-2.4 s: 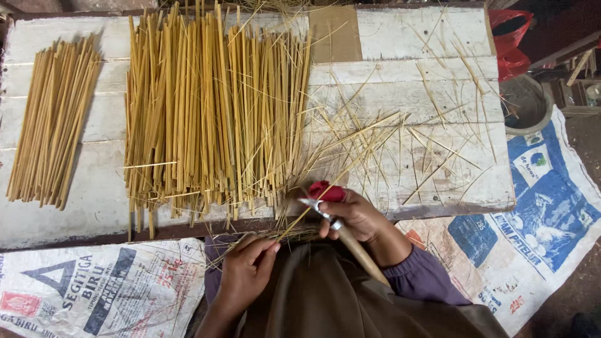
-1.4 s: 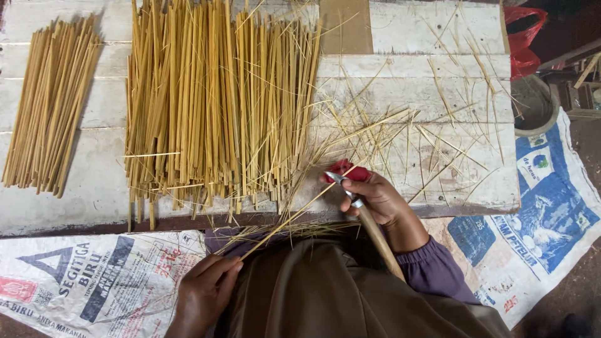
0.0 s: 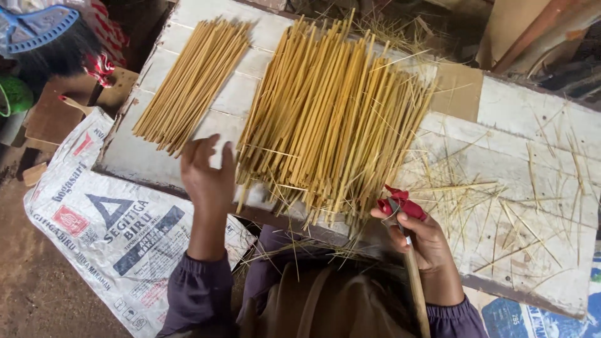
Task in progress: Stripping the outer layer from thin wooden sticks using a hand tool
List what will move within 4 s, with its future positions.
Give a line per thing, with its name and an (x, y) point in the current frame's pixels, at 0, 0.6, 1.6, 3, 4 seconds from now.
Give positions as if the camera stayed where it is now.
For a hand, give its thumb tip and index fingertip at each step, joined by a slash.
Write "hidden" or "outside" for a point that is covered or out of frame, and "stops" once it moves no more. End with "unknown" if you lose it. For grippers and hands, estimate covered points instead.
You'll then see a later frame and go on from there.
knife with long wooden handle: (412, 268) (441, 299) (496, 307) (492, 280) (472, 280)
thin bamboo stick: hidden hidden (473, 243) (410, 244) (412, 240)
left hand: (227, 145)/(219, 137) (339, 171)/(339, 172) (392, 255)/(386, 236) (357, 273)/(360, 269) (363, 277)/(366, 266)
right hand: (400, 218)/(387, 207) (430, 250)/(423, 234) (518, 254)/(507, 237) (493, 217)/(477, 195) (461, 228)/(441, 204)

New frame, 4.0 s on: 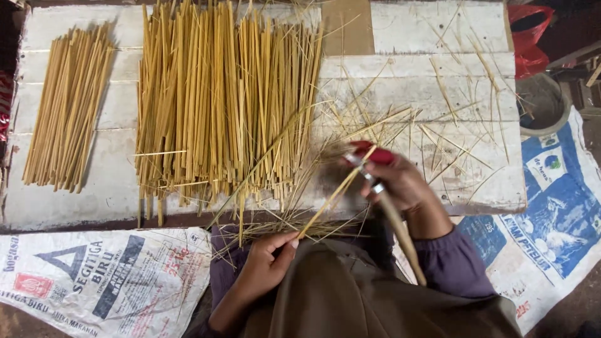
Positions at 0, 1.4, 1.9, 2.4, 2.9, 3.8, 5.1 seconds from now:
knife with long wooden handle: (390, 212) (362, 236) (356, 239) (365, 227) (362, 234) (346, 233) (407, 214)
thin bamboo stick: (336, 192) (333, 188) (331, 187) (334, 188) (335, 185) (331, 181) (320, 176)
left hand: (296, 244)/(301, 232) (296, 234)/(301, 230) (295, 233)/(298, 227) (294, 233)/(296, 227) (293, 234)/(297, 226) (286, 227)/(290, 220) (308, 207)/(313, 208)
right hand: (366, 166)/(347, 148) (332, 199)/(316, 178) (325, 202)/(308, 186) (339, 192)/(328, 176) (334, 200)/(318, 167) (319, 201)/(306, 187) (397, 161)/(385, 135)

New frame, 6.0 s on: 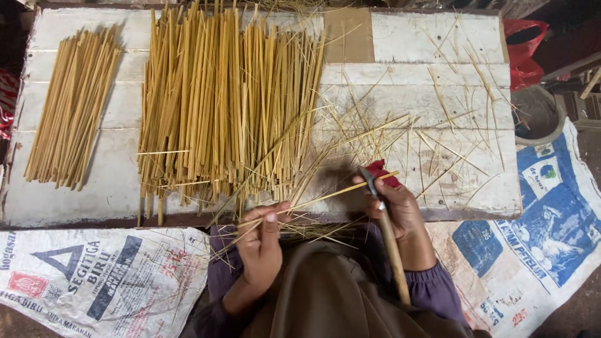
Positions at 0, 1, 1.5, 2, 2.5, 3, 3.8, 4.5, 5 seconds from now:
knife with long wooden handle: (388, 233) (340, 252) (337, 252) (353, 248) (373, 224) (394, 208) (368, 224) (391, 210) (389, 219)
thin bamboo stick: (317, 199) (339, 188) (333, 194) (331, 194) (326, 198) (324, 203) (323, 197) (337, 194) (324, 198)
left hand: (273, 217)/(276, 213) (301, 223)/(302, 220) (297, 228)/(299, 224) (294, 233)/(297, 228) (291, 236)/(293, 241) (289, 241)/(291, 243) (290, 242)/(296, 230) (291, 246)/(299, 243) (288, 240)/(286, 238)
right hand: (376, 183)/(360, 176) (313, 217)/(310, 216) (310, 221)/(308, 220) (324, 213)/(308, 197) (348, 181)/(337, 163) (377, 155)/(365, 142) (341, 179)/(331, 164) (372, 160)/(361, 141) (372, 163)/(353, 146)

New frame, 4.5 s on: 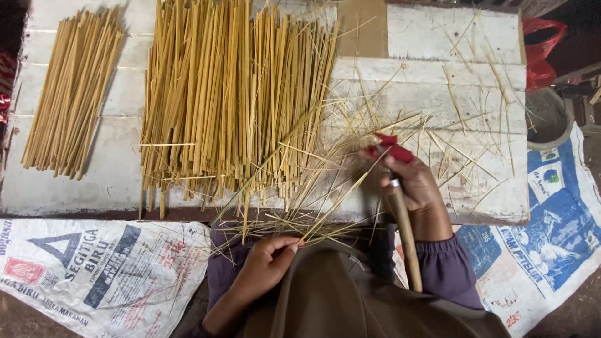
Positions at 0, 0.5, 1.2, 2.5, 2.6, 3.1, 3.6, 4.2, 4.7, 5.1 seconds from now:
knife with long wooden handle: (402, 214) (400, 224) (359, 243) (361, 243) (375, 236) (342, 257) (380, 237) (390, 241) (377, 232) (398, 194)
thin bamboo stick: (346, 194) (333, 198) (331, 196) (332, 196) (328, 201) (332, 196) (335, 211) (350, 197) (325, 208) (246, 154)
left hand: (297, 246)/(305, 243) (294, 240)/(292, 237) (293, 231)/(292, 232) (298, 232)/(300, 231) (299, 234)/(300, 231) (298, 231)/(301, 227) (303, 235)/(304, 233) (302, 239)/(304, 229) (276, 257)/(280, 259) (197, 246)/(193, 265)
right hand: (385, 162)/(373, 142) (386, 166)/(365, 146) (332, 207)/(318, 185) (334, 206)/(323, 187) (353, 191)/(340, 176) (313, 229)/(305, 219) (360, 195)/(347, 179) (374, 190)/(360, 182) (354, 191)/(336, 182) (386, 136)/(375, 127)

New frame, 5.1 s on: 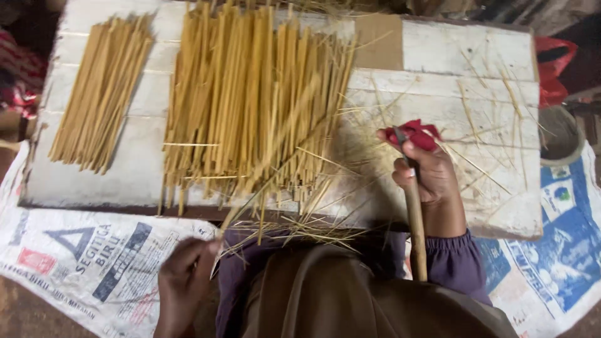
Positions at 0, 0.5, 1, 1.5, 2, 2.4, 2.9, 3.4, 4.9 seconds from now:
knife with long wooden handle: (414, 205) (314, 206) (358, 225) (380, 247) (385, 254) (361, 263) (414, 233) (417, 231) (429, 230)
thin bamboo stick: hidden hidden hidden (312, 191) (336, 196) (353, 192) (351, 196) (350, 196) (366, 200)
left hand: (218, 247)/(212, 266) (119, 160)/(113, 164) (205, 175)/(202, 173) (278, 230)/(280, 219) (309, 235)/(314, 228) (312, 233)/(315, 224) (311, 239)/(316, 229) (312, 242)/(315, 227) (311, 250)/(316, 247)
right hand: (404, 148)/(392, 139) (280, 159)/(261, 149) (341, 183)/(327, 167) (370, 190)/(343, 178) (366, 203)/(350, 186) (335, 224)/(318, 206) (397, 179)/(387, 157) (401, 178)/(391, 158) (418, 172)/(402, 157)

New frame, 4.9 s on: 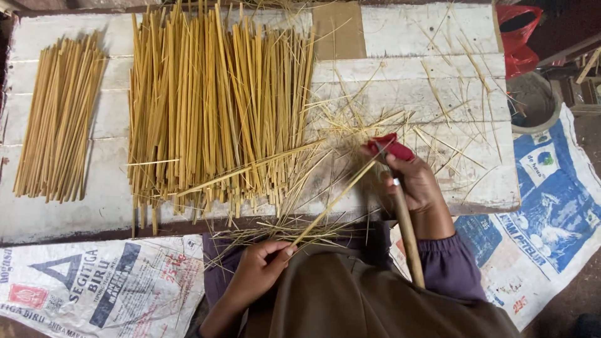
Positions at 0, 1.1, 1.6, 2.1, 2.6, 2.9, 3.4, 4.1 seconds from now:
knife with long wooden handle: (405, 216) (346, 243) (365, 233) (386, 225) (374, 224) (334, 248) (360, 230) (350, 240)
thin bamboo stick: (342, 192) (337, 188) (333, 192) (331, 199) (326, 198) (329, 187) (323, 196) (324, 197)
left hand: (292, 250)/(297, 247) (297, 240)/(297, 237) (292, 242)/(295, 236) (289, 245)/(292, 240) (286, 243)/(287, 238) (287, 233)/(289, 232) (281, 242)/(282, 239) (292, 231)/(293, 229)
right hand: (387, 159)/(371, 145) (326, 210)/(310, 188) (343, 189)/(331, 176) (369, 169)/(358, 157) (350, 181)/(338, 154) (306, 222)/(293, 207) (336, 188)/(323, 167) (323, 207)/(314, 190)

